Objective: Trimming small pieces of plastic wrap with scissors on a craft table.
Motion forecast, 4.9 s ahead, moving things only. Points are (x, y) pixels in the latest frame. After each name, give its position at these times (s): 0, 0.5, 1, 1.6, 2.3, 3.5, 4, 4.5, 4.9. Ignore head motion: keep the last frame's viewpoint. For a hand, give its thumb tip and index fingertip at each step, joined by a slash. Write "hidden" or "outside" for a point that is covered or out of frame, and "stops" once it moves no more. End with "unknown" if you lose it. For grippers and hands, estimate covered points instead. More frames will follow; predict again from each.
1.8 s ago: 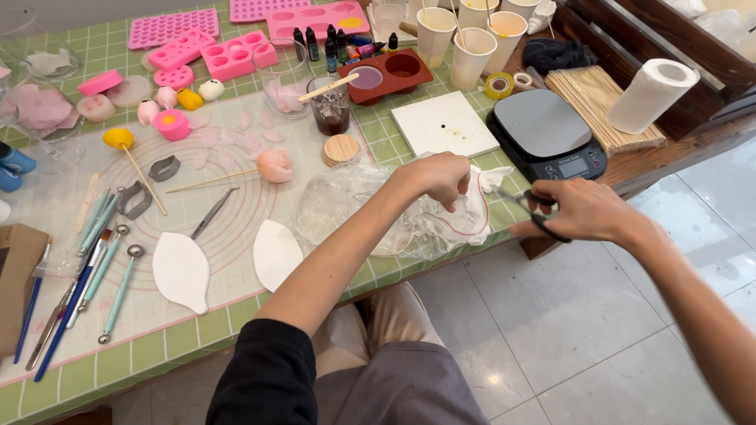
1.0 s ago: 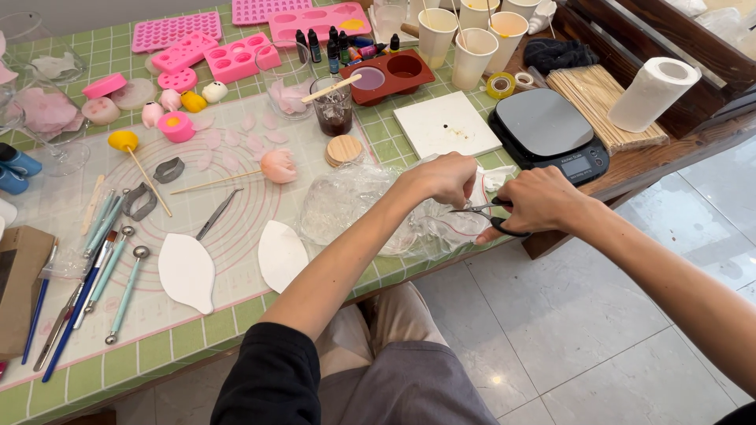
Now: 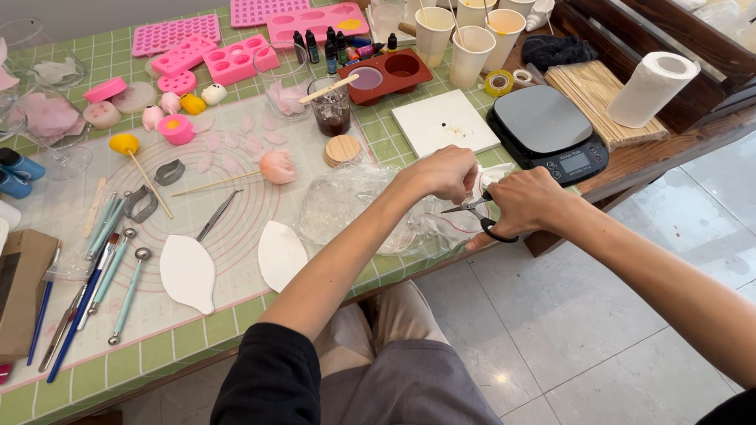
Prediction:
black-handled scissors: (476, 209) (484, 210) (492, 208) (496, 199) (476, 202) (474, 202) (512, 188) (476, 212) (476, 211)
small clear plastic piece: hidden hidden hidden hidden hidden hidden (451, 140) (466, 172) (459, 171)
left hand: (453, 204)/(460, 192) (446, 197)/(449, 188) (438, 188)/(455, 177) (446, 179)/(455, 182) (450, 185)/(460, 184) (450, 183)/(460, 181) (442, 142)/(442, 137) (461, 168)/(458, 159) (459, 166)/(455, 162)
right hand: (476, 254)/(522, 210) (493, 219)/(520, 209) (487, 251)/(529, 213) (491, 244)/(533, 206) (465, 236)/(491, 191) (466, 231)/(500, 197) (501, 189)/(513, 219) (471, 210)/(463, 243) (464, 219)/(478, 252)

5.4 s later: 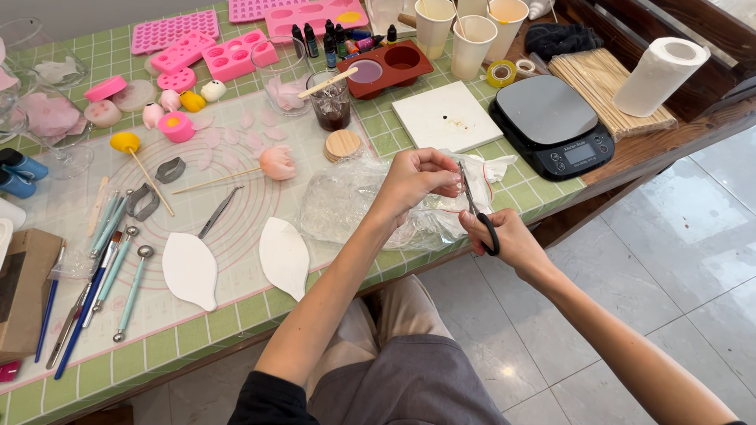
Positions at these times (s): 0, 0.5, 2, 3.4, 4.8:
small clear plastic piece: (455, 181) (450, 179) (446, 177) (453, 173) (445, 166)
left hand: (455, 175)/(456, 171) (448, 177)/(448, 175) (445, 172)/(449, 168) (457, 174)/(447, 151) (444, 169)/(451, 159)

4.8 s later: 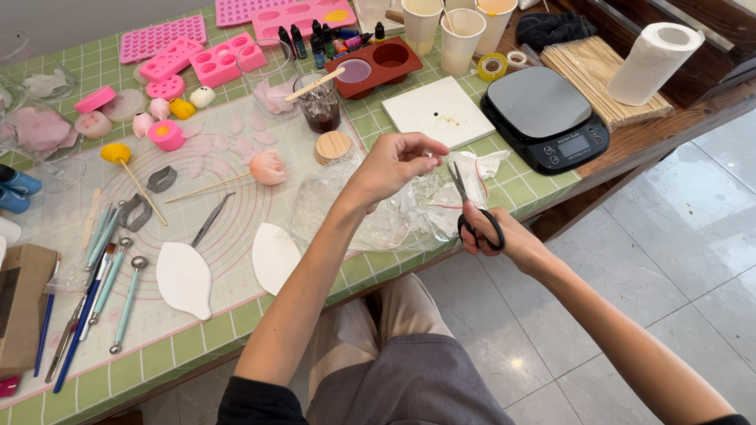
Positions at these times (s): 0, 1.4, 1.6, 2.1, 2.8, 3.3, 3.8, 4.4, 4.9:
black-handled scissors: (468, 205) (462, 211) (462, 212) (460, 212) (454, 207) (470, 190) (503, 152) (510, 159) (504, 162)
small clear plastic piece: (436, 162) (439, 179) (440, 180) (438, 175) (432, 171) (397, 155) (351, 144) (282, 87) hidden
left hand: (435, 164)/(442, 154) (443, 183)/(435, 146) (442, 185)/(432, 146) (444, 182)/(435, 144) (433, 176)/(433, 138) (392, 149)/(398, 129) (338, 144)/(338, 130) (282, 85)/(278, 78) (320, 101)/(314, 97)
right hand: (467, 201)/(477, 245) (444, 224)/(463, 243) (444, 228)/(470, 246) (450, 217)/(471, 251) (441, 211)/(466, 246) (470, 175)/(471, 222) (506, 138)/(491, 182) (503, 148)/(489, 179) (495, 158)/(485, 188)

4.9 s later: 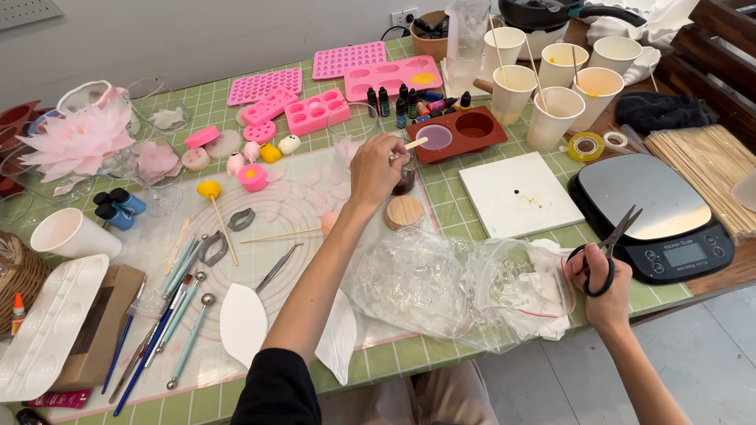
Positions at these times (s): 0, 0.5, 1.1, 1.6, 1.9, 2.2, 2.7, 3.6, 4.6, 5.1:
black-handled scissors: (605, 249) (607, 250) (608, 248) (604, 243) (601, 241) (601, 244) (598, 243) (564, 295) (562, 292) (538, 295)
small clear plastic piece: hidden hidden hidden hidden hidden hidden hidden (523, 274) (507, 268) (507, 260)
left hand: (405, 160)/(400, 155) (383, 165)/(394, 168) (389, 167)/(394, 169) (515, 269)/(541, 267) (501, 289)/(508, 285) (491, 285)/(519, 284) (481, 275)/(502, 273) (513, 282)/(525, 273) (503, 277)/(511, 275) (513, 270)/(525, 262)
right hand: (594, 243)/(577, 274) (599, 242)/(580, 271) (598, 241)/(578, 268) (597, 236)/(576, 264) (591, 235)/(573, 264) (591, 235)/(572, 263) (587, 235)/(569, 264) (563, 348)/(599, 276) (550, 353)/(605, 297) (532, 332)/(586, 303)

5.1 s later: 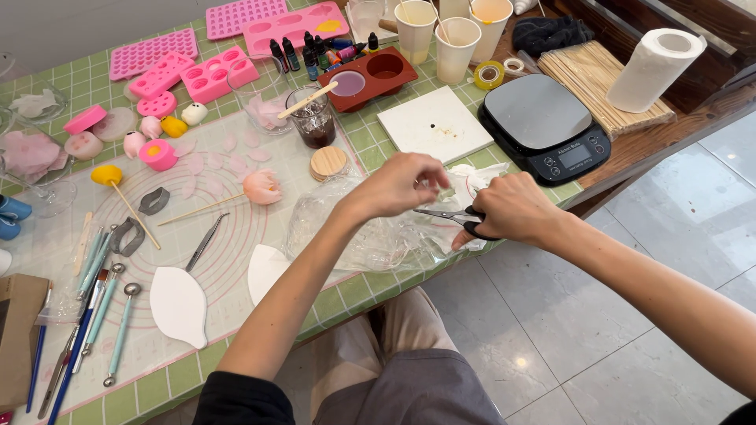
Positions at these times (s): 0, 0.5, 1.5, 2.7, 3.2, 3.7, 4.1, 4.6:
black-handled scissors: (461, 218) (476, 219) (459, 235) (458, 224) (453, 222) (451, 221) (455, 221) (453, 230)
small clear plastic piece: (428, 189) (430, 191) (444, 179) (443, 182) (435, 188) (432, 192) (428, 185) (437, 192)
left hand: (434, 198)/(444, 188) (431, 194)/(440, 184) (443, 184)/(443, 160) (446, 182)/(440, 172) (437, 182)/(433, 177) (432, 182)/(429, 183) (428, 180)/(430, 170) (436, 196)/(421, 159)
right hand: (459, 251)/(501, 217) (466, 269)/(530, 230) (473, 229)/(438, 272) (445, 224)/(458, 264) (440, 227)/(459, 263) (439, 225)/(459, 263) (448, 219)/(458, 256) (435, 244)/(454, 253)

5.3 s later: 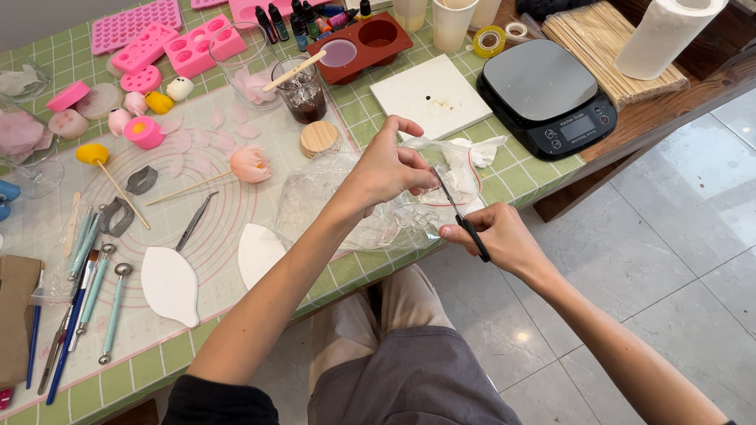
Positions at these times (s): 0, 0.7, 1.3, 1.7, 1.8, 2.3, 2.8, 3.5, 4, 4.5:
black-handled scissors: (458, 215) (459, 212) (447, 210) (447, 211) (446, 211) (458, 208) (442, 214) (450, 207) stops
small clear plastic piece: (431, 178) (425, 171) (424, 166) (424, 172) (423, 171) (414, 157) (437, 155) (433, 165) (430, 167) (428, 172)
left hand: (433, 184)/(419, 137) (421, 176)/(410, 128) (422, 171)/(429, 124) (422, 176)/(426, 127) (423, 177)/(425, 128) (416, 162)/(408, 124) (433, 160)/(428, 147) (429, 165)/(428, 159) (428, 162)/(429, 157) (426, 168)/(428, 163)
right hand: (442, 231)/(481, 252) (447, 219)/(477, 253) (446, 203)/(451, 250) (430, 218)/(460, 253) (431, 219)/(462, 253) (451, 204)/(460, 251) (426, 224)/(431, 237) (433, 217)/(449, 241) (440, 217)/(460, 252) (436, 213)/(459, 252)

